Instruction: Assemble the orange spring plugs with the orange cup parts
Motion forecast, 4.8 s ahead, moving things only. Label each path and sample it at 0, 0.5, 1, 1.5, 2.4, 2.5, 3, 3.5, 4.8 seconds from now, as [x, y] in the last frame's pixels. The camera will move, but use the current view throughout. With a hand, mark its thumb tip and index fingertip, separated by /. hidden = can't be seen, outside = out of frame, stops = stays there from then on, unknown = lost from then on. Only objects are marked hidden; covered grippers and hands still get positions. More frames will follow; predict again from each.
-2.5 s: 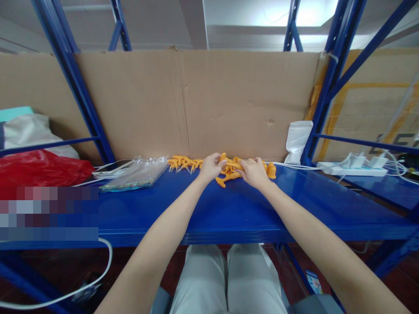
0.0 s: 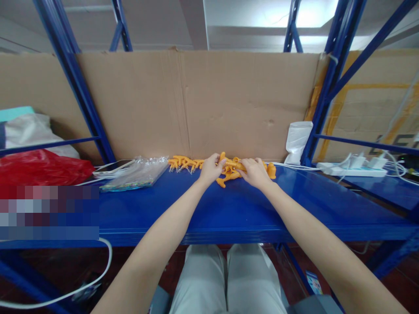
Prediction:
orange T-handle spring plug: [223, 158] [222, 158] [221, 156] [219, 155] [218, 155] [218, 155] [218, 155] [213, 154] [186, 158]
orange cup part: [237, 166] [238, 166] [238, 166] [244, 167] [267, 178] [267, 178] [261, 173] stops
left hand: [225, 160]/[223, 161] [226, 159]/[224, 160] [224, 157]/[221, 159] [221, 156]/[220, 158] [219, 156]/[217, 157] [218, 156]/[217, 157] [219, 157]/[219, 157] [217, 154]/[216, 156] [193, 158]/[193, 158]
right hand: [237, 168]/[237, 164] [238, 170]/[237, 165] [237, 170]/[234, 163] [243, 170]/[241, 165] [267, 178]/[261, 177] [267, 178]/[261, 176] [265, 174]/[259, 169] [261, 172]/[258, 164] [261, 170]/[258, 164]

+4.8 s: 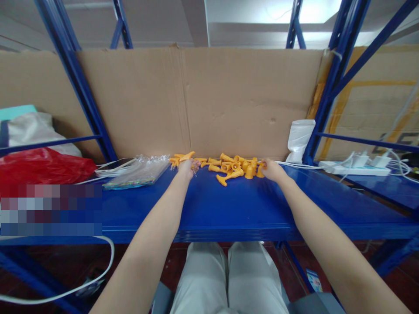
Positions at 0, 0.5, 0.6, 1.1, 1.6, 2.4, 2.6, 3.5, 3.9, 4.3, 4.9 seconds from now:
right hand: [263, 168]/[260, 162] [263, 168]/[260, 162] [263, 168]/[260, 163] [262, 168]/[259, 165] [263, 168]/[259, 165] [262, 168]/[258, 164] [262, 167]/[258, 164] [261, 167]/[257, 164] [260, 164]/[256, 159] [257, 164]/[252, 160] [255, 165]/[250, 161]

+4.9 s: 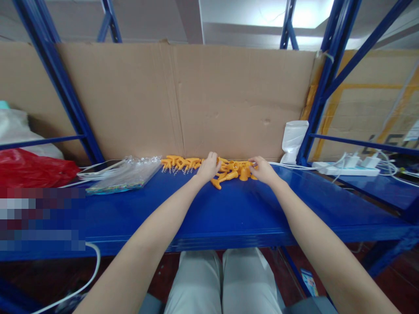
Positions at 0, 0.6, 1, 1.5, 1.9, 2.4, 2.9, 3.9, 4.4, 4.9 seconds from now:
orange T-handle spring plug: [219, 160] [227, 157] [220, 152] [222, 150] [223, 154] [219, 161] [215, 155] stops
orange cup part: [223, 162] [227, 160] [230, 158] [235, 155] [239, 162] stops
left hand: [218, 162]/[218, 160] [224, 158]/[228, 150] [239, 165]/[245, 159] [240, 166]/[250, 159] [225, 155]/[228, 148] [225, 165]/[223, 162] [219, 157]/[217, 154] [219, 158]/[216, 158] stops
right hand: [250, 167]/[245, 162] [242, 160]/[239, 162] [233, 162]/[235, 164] [241, 157]/[236, 155] [237, 166]/[232, 157] [238, 169]/[233, 162] [236, 157]/[238, 166] [240, 156]/[242, 165] [237, 162]/[237, 162] [240, 155]/[241, 166]

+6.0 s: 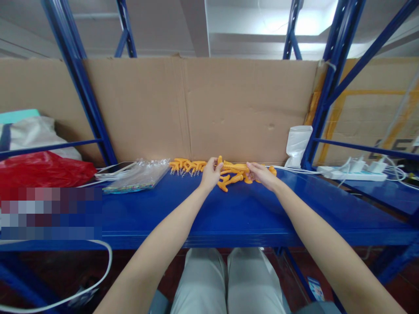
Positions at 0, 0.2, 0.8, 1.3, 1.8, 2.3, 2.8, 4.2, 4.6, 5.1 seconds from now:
orange cup part: [240, 167] [239, 166] [241, 166] [239, 166] [241, 165] [241, 166] [242, 166] [248, 172] [257, 175] [259, 177]
right hand: [243, 161]/[246, 170] [243, 163]/[244, 166] [244, 159]/[247, 168] [241, 167]/[243, 165] [245, 159]/[245, 169] [244, 162]/[241, 161] [247, 165]/[244, 164] [248, 177]/[246, 172] [253, 180]/[254, 178] [258, 181]/[258, 174]

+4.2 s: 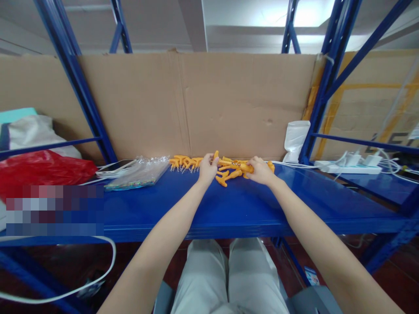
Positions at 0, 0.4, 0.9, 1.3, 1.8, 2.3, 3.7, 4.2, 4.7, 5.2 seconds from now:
orange T-handle spring plug: [215, 157] [214, 157] [214, 156] [214, 157] [223, 160] [222, 156] [186, 156] [187, 157] [190, 157] [192, 157]
orange cup part: [247, 167] [255, 170] [257, 173] [256, 174] [259, 169] stops
left hand: [218, 157]/[217, 157] [218, 154]/[215, 156] [219, 154]/[215, 156] [215, 153]/[211, 155] [227, 154]/[219, 156] [224, 156]/[215, 154] [192, 162]/[195, 164] [190, 160]/[189, 162] unknown
right hand: [246, 173]/[244, 167] [251, 175]/[252, 174] [257, 176]/[256, 170] [256, 168]/[255, 165] [231, 173]/[233, 180] [227, 173]/[229, 180] [226, 178]/[228, 183] stops

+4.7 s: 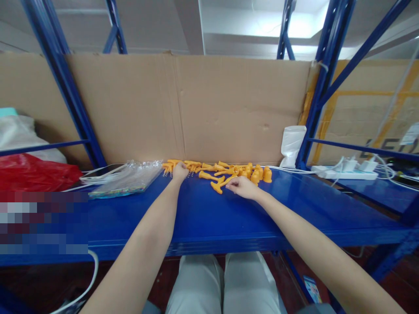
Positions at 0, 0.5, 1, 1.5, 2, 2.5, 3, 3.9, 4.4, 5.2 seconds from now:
orange plug and cup assembly: [208, 176] [208, 176] [208, 176] [213, 178] [220, 166] [224, 170] [231, 171] [230, 165] [230, 166] [235, 170]
right hand: [225, 185]/[229, 193] [225, 184]/[226, 191] [227, 184]/[229, 192] [230, 183]/[229, 189] [225, 180]/[224, 177] [229, 182]/[225, 178] [237, 178]/[233, 173] [237, 162]/[242, 166] [241, 158]/[244, 167] [247, 164]/[249, 172]

